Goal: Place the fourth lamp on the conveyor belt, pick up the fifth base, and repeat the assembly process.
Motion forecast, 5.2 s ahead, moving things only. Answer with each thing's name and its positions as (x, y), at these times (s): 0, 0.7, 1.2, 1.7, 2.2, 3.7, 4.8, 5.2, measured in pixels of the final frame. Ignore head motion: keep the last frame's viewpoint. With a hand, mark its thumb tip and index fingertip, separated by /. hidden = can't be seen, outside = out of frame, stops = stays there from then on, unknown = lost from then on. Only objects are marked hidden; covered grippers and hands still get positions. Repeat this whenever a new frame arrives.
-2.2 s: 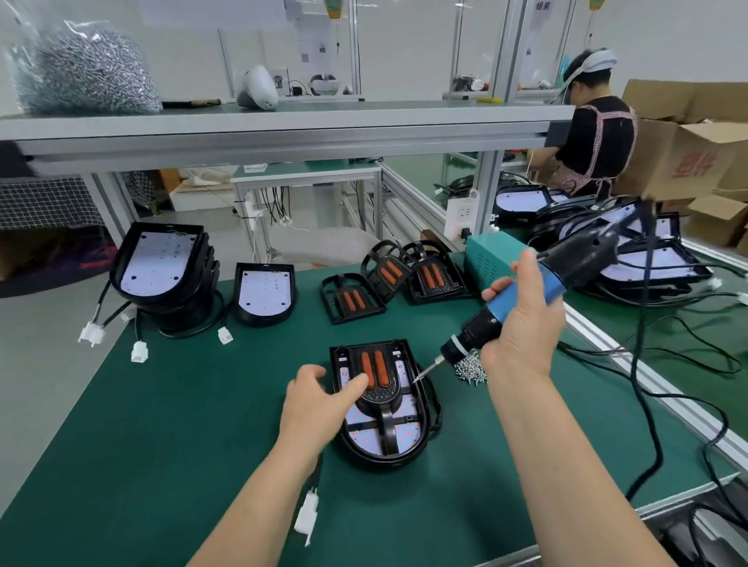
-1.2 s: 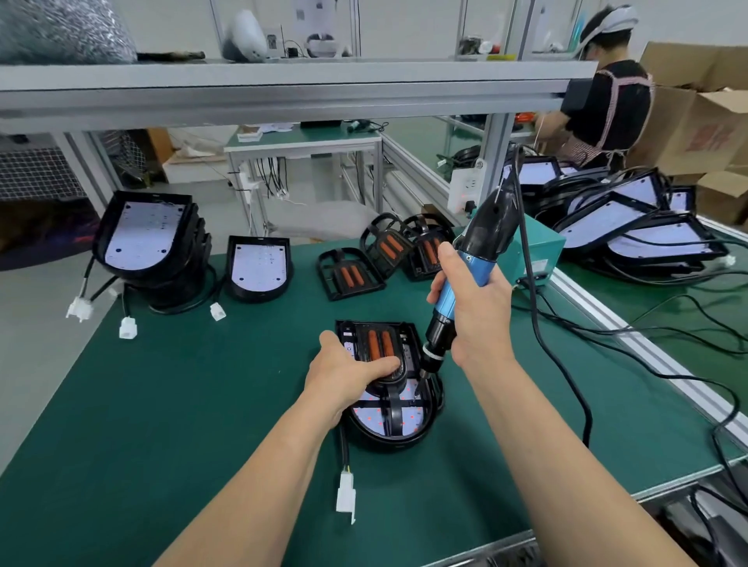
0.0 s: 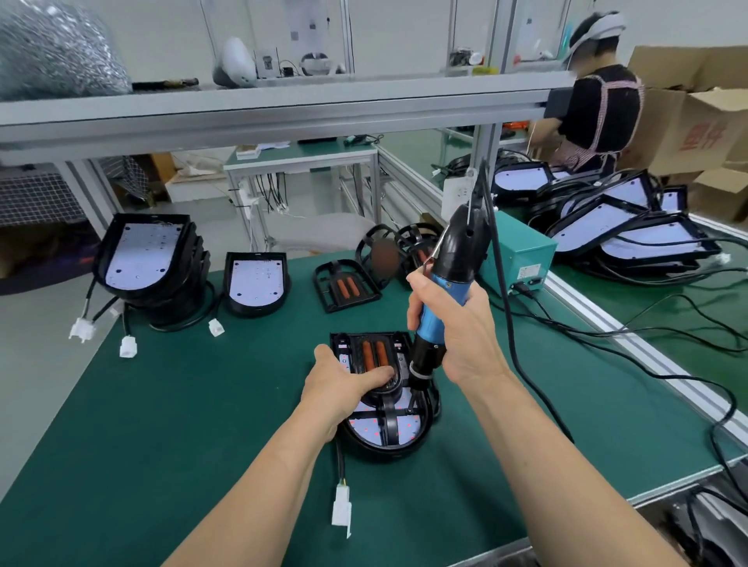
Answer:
blue and black electric screwdriver: (445, 293) (573, 332) (586, 345) (586, 346) (584, 345) (521, 310) (510, 305) (502, 307)
small silver screw: hidden hidden hidden hidden hidden (400, 396) (379, 395) (378, 396)
left hand: (395, 366)/(344, 357) (385, 360)/(337, 352) (446, 349)/(456, 350) (453, 348)/(462, 355) (465, 349)/(470, 351) (392, 400)/(395, 412) (378, 405)/(382, 393) (379, 402)/(378, 392)
right hand: (412, 277)/(417, 287) (591, 291)/(583, 302) (610, 306)/(582, 312) (615, 310)/(586, 315) (607, 305)/(589, 316) (521, 257)/(517, 273) (506, 256)/(505, 270) (495, 258)/(497, 272)

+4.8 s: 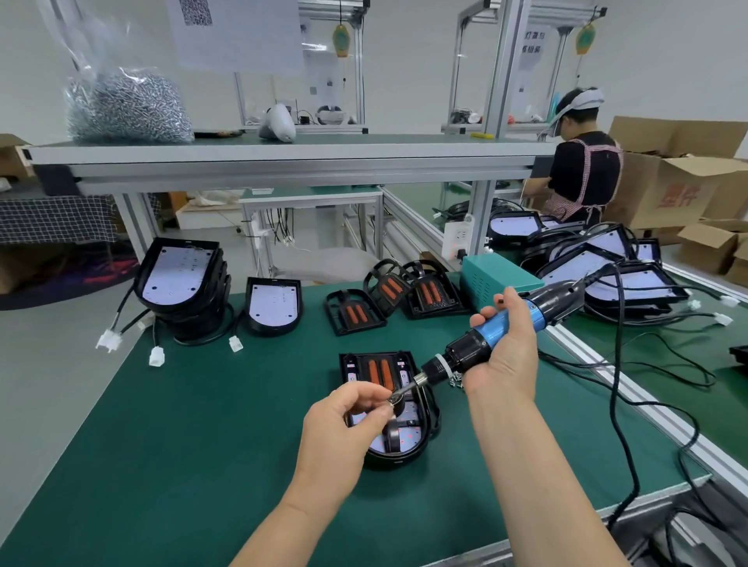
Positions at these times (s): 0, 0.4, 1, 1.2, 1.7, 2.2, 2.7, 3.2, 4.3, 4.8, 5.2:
blue and black electric screwdriver: (500, 329) (494, 330) (481, 333) (480, 322) (433, 273) (387, 269) (380, 267) (380, 267) (367, 279) (396, 255) (557, 368)
small silver screw: (389, 400) (388, 402) (381, 404) (378, 392) (365, 360) (350, 359) (350, 359) (350, 359) (349, 360) hidden hidden
left hand: (388, 410)/(393, 397) (388, 407)/(389, 397) (380, 407)/(380, 397) (378, 400)/(361, 369) (394, 382)/(351, 382) (393, 381)/(351, 381) (391, 380)/(350, 381) (390, 377)/(344, 368) (392, 386)/(359, 385) (392, 384)/(359, 380) (393, 383)/(356, 376)
right hand: (497, 288)/(496, 299) (488, 289)/(490, 301) (476, 295)/(481, 303) (474, 284)/(481, 292) (418, 243)/(427, 249) (366, 250)/(376, 256) (356, 252)/(365, 256) (357, 251)/(366, 255) (341, 269)/(353, 272) (371, 233)/(382, 234) (561, 326)/(553, 339)

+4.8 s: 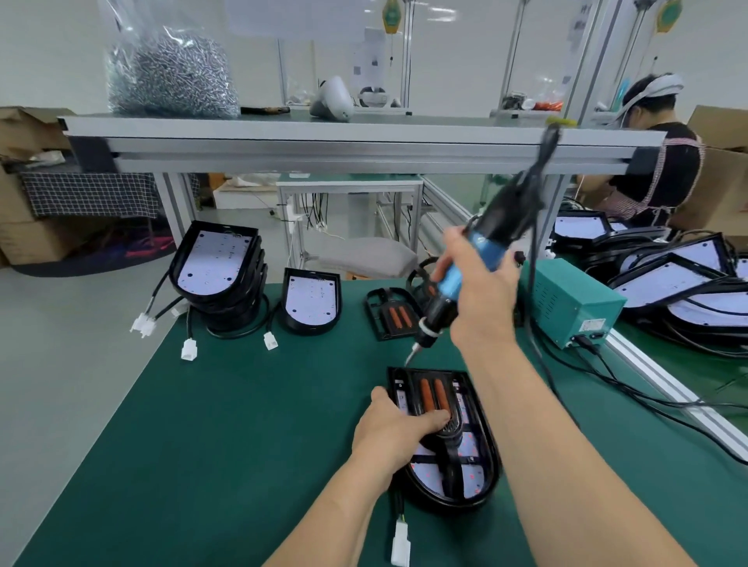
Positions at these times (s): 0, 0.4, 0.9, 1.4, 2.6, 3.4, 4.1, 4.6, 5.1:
blue and black electric screwdriver: (470, 263) (671, 421) outside outside outside outside outside (684, 361) (480, 339)
small silver screw: hidden hidden hidden hidden (589, 517) (571, 524) (534, 482) (497, 449) (425, 455)
left hand: (448, 413)/(407, 400) (450, 413)/(401, 393) (456, 413)/(416, 409) (535, 414)/(537, 415) (575, 537)/(606, 529) (563, 533)/(581, 506) (529, 497)/(532, 466) (406, 390)/(361, 389) (438, 409)/(403, 409)
right hand: (441, 235)/(453, 237) (668, 365)/(657, 380) outside outside outside outside unknown

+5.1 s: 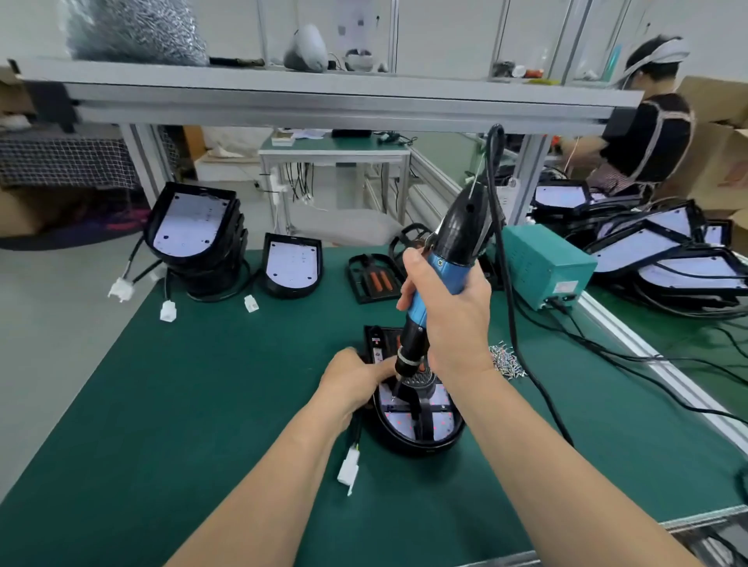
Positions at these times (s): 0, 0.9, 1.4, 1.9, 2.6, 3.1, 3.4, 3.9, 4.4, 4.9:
blue and black electric screwdriver: (442, 278) (424, 282) (412, 295) (535, 266) (587, 345) (582, 365) (604, 371) stops
black lamp with orange reflector frame: (414, 392) (414, 392) (414, 392) (414, 392) (414, 392) (414, 392) (413, 385) (542, 446) outside outside
left hand: (411, 359)/(380, 364) (409, 359)/(384, 372) (395, 366)/(374, 370) (404, 364)/(388, 364) (403, 362)/(391, 362) (402, 360)/(389, 361) (401, 358)/(387, 360) (516, 397)/(491, 374) (745, 480)/(701, 444) (596, 398)/(604, 407)
right hand: (406, 253)/(420, 263) (388, 265)/(404, 274) (373, 285)/(381, 287) (518, 212)/(505, 234) (585, 309)/(589, 331) (593, 338)/(603, 358) (608, 380)/(623, 374) outside/(650, 526) unknown

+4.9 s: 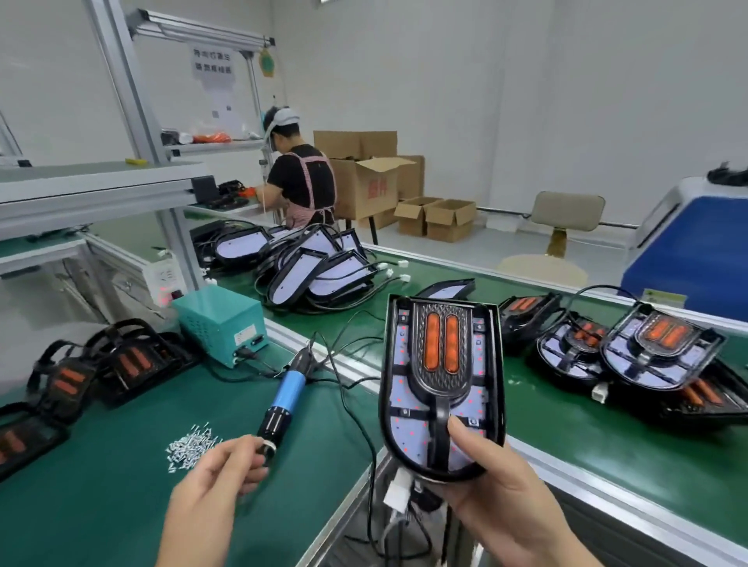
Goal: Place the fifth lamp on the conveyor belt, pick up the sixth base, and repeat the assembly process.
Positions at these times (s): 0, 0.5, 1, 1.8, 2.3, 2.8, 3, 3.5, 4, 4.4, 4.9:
black lamp with orange reflector frame: (443, 386) hidden hidden hidden (483, 299) (483, 299) hidden hidden hidden hidden hidden

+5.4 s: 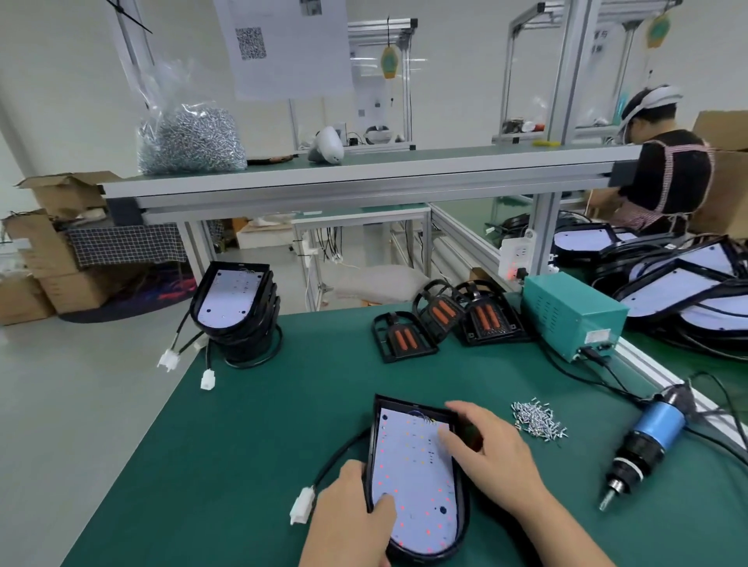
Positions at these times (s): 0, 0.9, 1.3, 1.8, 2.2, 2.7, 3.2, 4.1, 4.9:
black lamp base with white LED board: (415, 477) (423, 444) (428, 466) stops
black frame with orange reflectors: (403, 337) (405, 334) (392, 353) (387, 367) (421, 425) (427, 435) (430, 438) (425, 457) (429, 457)
left hand: (384, 480)/(372, 471) (385, 344)/(378, 348) (358, 349)/(358, 346) (394, 320)/(387, 324) (458, 380)/(450, 378) (410, 365)/(405, 360) (409, 380)/(411, 370) (417, 406)/(398, 394) (415, 391)/(383, 376)
right hand: (441, 430)/(443, 403) (458, 428)/(459, 400) (458, 418)/(470, 397) (490, 395)/(481, 396) (460, 411)/(472, 435) (471, 436)/(491, 462) (475, 442)/(498, 476) (475, 421)/(486, 435) (548, 402)/(532, 404)

